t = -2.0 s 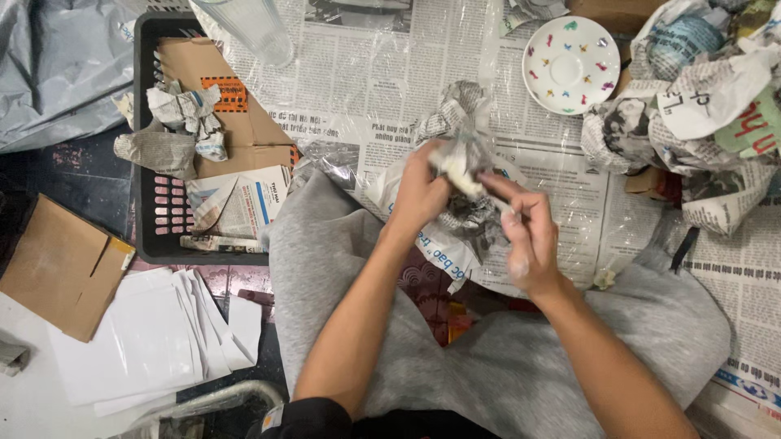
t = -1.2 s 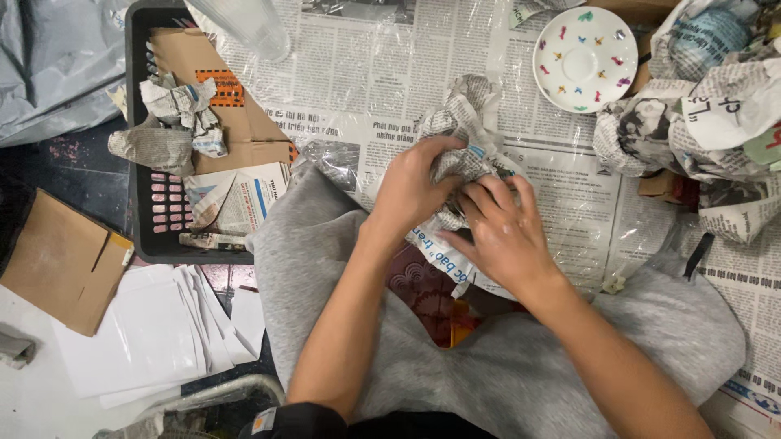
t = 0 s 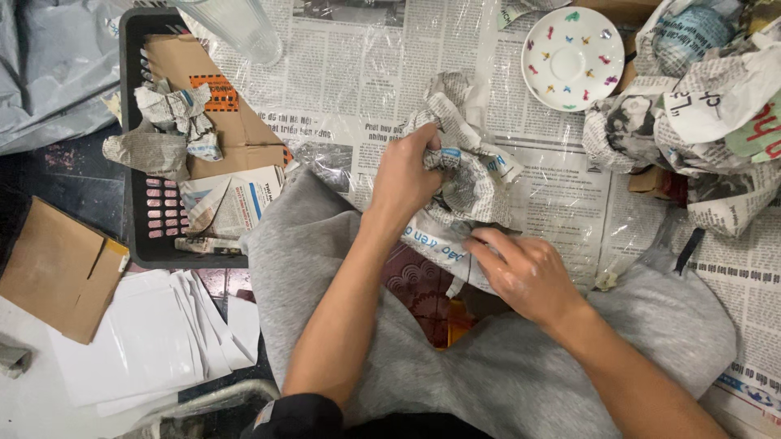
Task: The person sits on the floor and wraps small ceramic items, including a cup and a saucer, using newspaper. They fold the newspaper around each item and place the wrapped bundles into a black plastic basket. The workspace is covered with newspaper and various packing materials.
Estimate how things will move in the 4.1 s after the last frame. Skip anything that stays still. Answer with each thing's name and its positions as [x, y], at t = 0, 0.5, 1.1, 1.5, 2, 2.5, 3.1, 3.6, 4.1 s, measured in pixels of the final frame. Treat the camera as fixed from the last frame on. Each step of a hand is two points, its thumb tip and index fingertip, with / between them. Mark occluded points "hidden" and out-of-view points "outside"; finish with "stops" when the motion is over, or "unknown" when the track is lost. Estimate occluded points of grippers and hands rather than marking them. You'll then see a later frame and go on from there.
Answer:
newspaper-wrapped cup: [465, 187] [463, 178] [465, 168] [476, 173] [467, 163] [464, 159] [460, 174] [454, 181] [468, 190]
left hand: [444, 171]/[431, 147] [437, 165]/[423, 122] [450, 185]/[454, 130] [486, 233]/[479, 181] [480, 211]/[472, 187] [481, 206]/[477, 186] [473, 221]/[468, 205] [460, 229]/[450, 184] [462, 228]/[457, 212]
right hand: [490, 257]/[473, 245] [486, 253]/[479, 244] [476, 200]/[475, 199] [487, 193]/[516, 153] [499, 185]/[505, 165] [513, 152]/[506, 148] [512, 178]/[498, 181] [464, 203]/[467, 197] [481, 200]/[474, 145]

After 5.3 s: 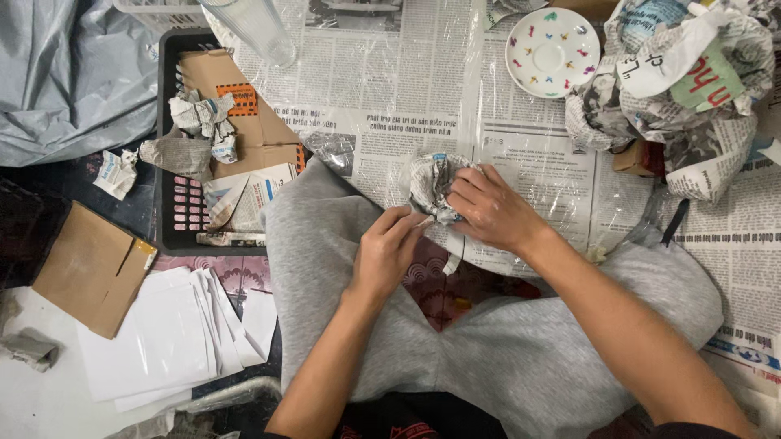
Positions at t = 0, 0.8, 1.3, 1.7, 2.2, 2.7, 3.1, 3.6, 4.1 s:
newspaper-wrapped cup: [439, 188] [462, 268] [452, 276] [444, 268] [455, 265] [493, 242] [484, 266] [482, 285] [491, 286]
left hand: [423, 227]/[422, 215] [463, 281]/[452, 247] [454, 261]/[439, 271] [431, 232]/[434, 255] [437, 228]/[443, 234] [447, 257]/[432, 244] [446, 253]/[450, 232] [450, 261]/[440, 245] [477, 304]/[483, 285]
right hand: [456, 230]/[454, 205] [473, 243]/[477, 256] [468, 237]/[480, 237] [445, 284]/[457, 253] [459, 247]/[459, 254] [542, 225]/[528, 226] [521, 266]/[517, 258] [510, 298]/[517, 300] [518, 264]/[509, 262]

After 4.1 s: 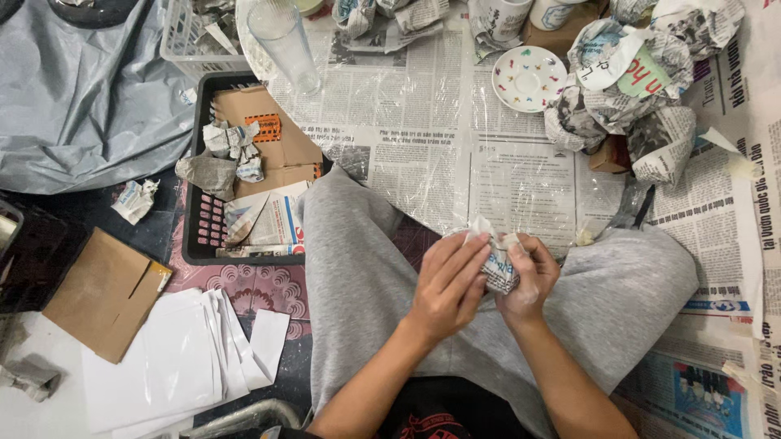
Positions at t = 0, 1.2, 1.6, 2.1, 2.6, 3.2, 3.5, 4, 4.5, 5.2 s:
newspaper-wrapped cup: [495, 262] [491, 255] [488, 257] [489, 260] [484, 262] [458, 265] [466, 267] [482, 279] [483, 277] [457, 283]
left hand: [484, 274]/[489, 248] [469, 248]/[446, 249] [460, 250]/[458, 233] [461, 255]/[455, 248] [454, 258]/[444, 244] [443, 249]/[451, 232] [460, 264]/[447, 235] [464, 266]/[463, 239] [473, 278]/[467, 259] [432, 240]/[436, 273]
right hand: [517, 248]/[509, 248] [522, 234]/[516, 253] [505, 241]/[509, 250] [512, 238]/[511, 242] [511, 245]/[509, 248] [478, 244]/[469, 248] [475, 271]/[481, 248] [505, 248]/[492, 256] [504, 244]/[490, 249] [468, 247]/[458, 259]

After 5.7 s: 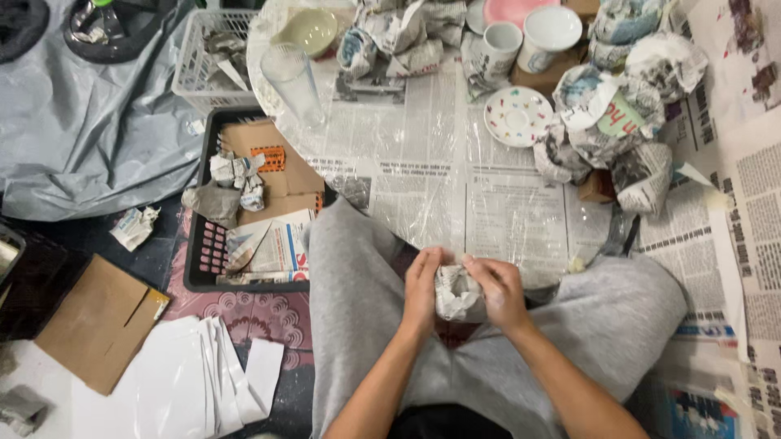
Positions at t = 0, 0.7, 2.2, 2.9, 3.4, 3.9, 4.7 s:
newspaper-wrapped cup: [456, 293] [495, 156] outside outside hidden hidden hidden
left hand: [433, 248]/[449, 254] [480, 217]/[460, 173] [458, 154]/[448, 125] [441, 130]/[429, 108] [298, 238]/[280, 230] [265, 215]/[226, 209] [282, 239]/[273, 222]
right hand: [471, 261]/[464, 278] [501, 209]/[499, 187] [584, 30]/[612, 9] [472, 125]/[471, 97] [337, 176]/[333, 163] [288, 227]/[288, 216] [294, 228]/[300, 218]

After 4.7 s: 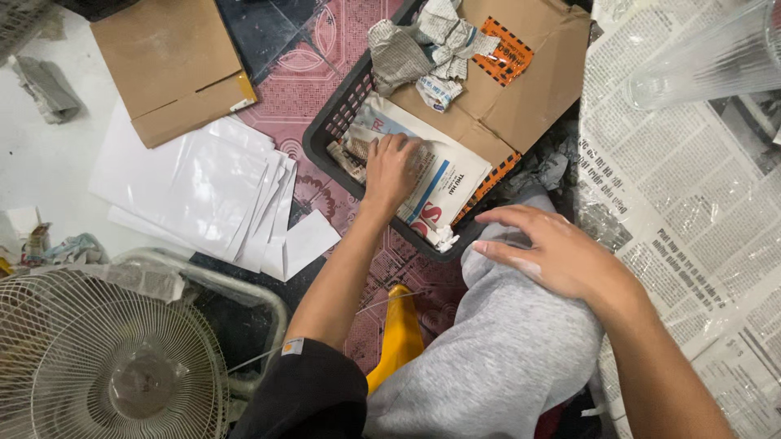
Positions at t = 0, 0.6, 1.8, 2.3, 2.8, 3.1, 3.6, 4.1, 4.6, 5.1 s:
newspaper sheet with colour pictures: [417, 168] [418, 172] [419, 149] [409, 158] [407, 182] [397, 193] [388, 197] [393, 198] [419, 179] [415, 172]
left hand: [413, 164]/[421, 140] [392, 158]/[399, 153] [350, 168]/[354, 157] [353, 184]/[350, 175] [360, 212]/[356, 202] [362, 226]/[358, 217] [335, 265]/[327, 251] [348, 269]/[340, 249] [343, 268]/[359, 231] [401, 223]/[401, 210]
right hand: [482, 250]/[484, 219] [473, 234]/[481, 179] [483, 202]/[477, 194] [471, 216]/[460, 219] [484, 171]/[485, 160] [467, 177]/[474, 163] [496, 161]/[502, 142] [497, 159]/[499, 154] [463, 160]/[455, 165] [464, 169]/[499, 132]

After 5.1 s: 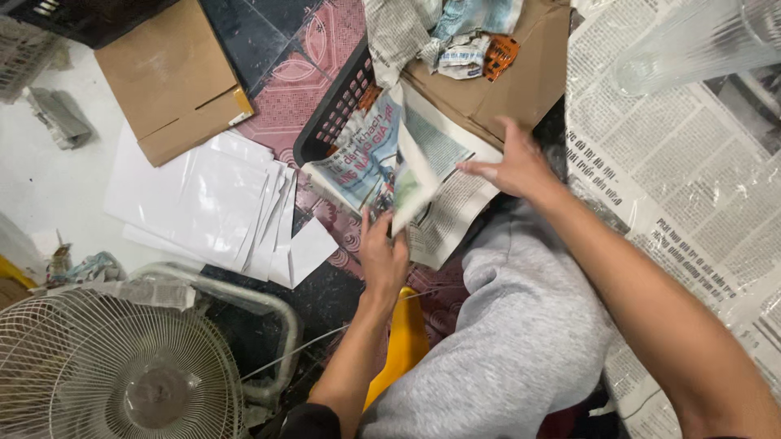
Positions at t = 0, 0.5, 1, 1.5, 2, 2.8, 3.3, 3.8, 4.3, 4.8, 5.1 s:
newspaper sheet with colour pictures: [406, 174] [406, 197] [400, 283] outside outside outside outside outside outside outside outside
left hand: [400, 226]/[399, 213] [361, 271]/[363, 265] [244, 370]/[232, 357] outside/[682, 422] [559, 246]/[557, 231] outside [559, 423]/[561, 389] [468, 373]/[473, 353] [447, 360]/[452, 336] [404, 371]/[413, 348] [390, 378]/[399, 358]
right hand: [462, 166]/[497, 126] [443, 213]/[434, 206] outside/[564, 421] outside outside outside outside outside outside outside outside

